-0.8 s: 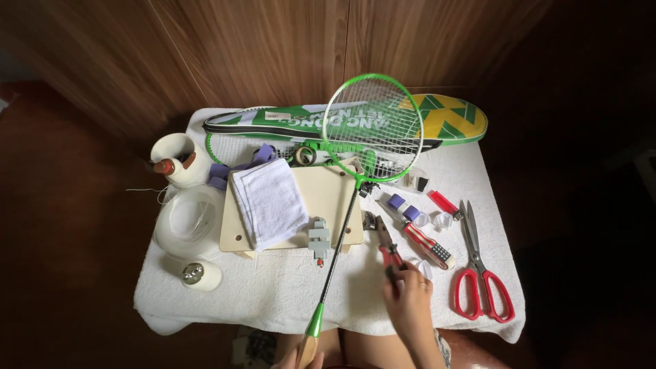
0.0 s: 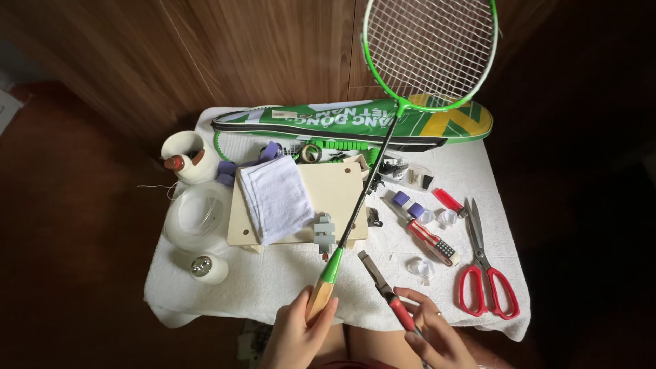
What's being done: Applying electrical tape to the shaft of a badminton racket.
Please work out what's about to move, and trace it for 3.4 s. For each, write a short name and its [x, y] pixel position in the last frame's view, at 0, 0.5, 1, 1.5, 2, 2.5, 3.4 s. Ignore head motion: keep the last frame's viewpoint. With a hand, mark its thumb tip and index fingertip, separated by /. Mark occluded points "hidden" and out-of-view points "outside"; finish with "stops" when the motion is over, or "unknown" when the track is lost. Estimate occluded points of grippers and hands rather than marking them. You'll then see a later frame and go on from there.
green badminton racket: [390, 133] [403, 151] [413, 162] [404, 175] [365, 159] [370, 186] [384, 202]
red-handled pliers: [390, 295] [387, 287] [387, 288] [383, 297] [411, 269] [421, 234] [419, 226]
left hand: [333, 302]/[326, 297] [333, 314]/[322, 312] [332, 321]/[319, 320] [331, 333]/[321, 320] [300, 327]/[293, 313] [283, 346]/[264, 335] [282, 367]/[272, 355]
right hand: [409, 336]/[415, 337] [405, 323]/[413, 322] [409, 321]/[427, 323] [404, 326]/[405, 321] [443, 303]/[429, 287] [438, 268]/[442, 273] [441, 255]/[441, 260]

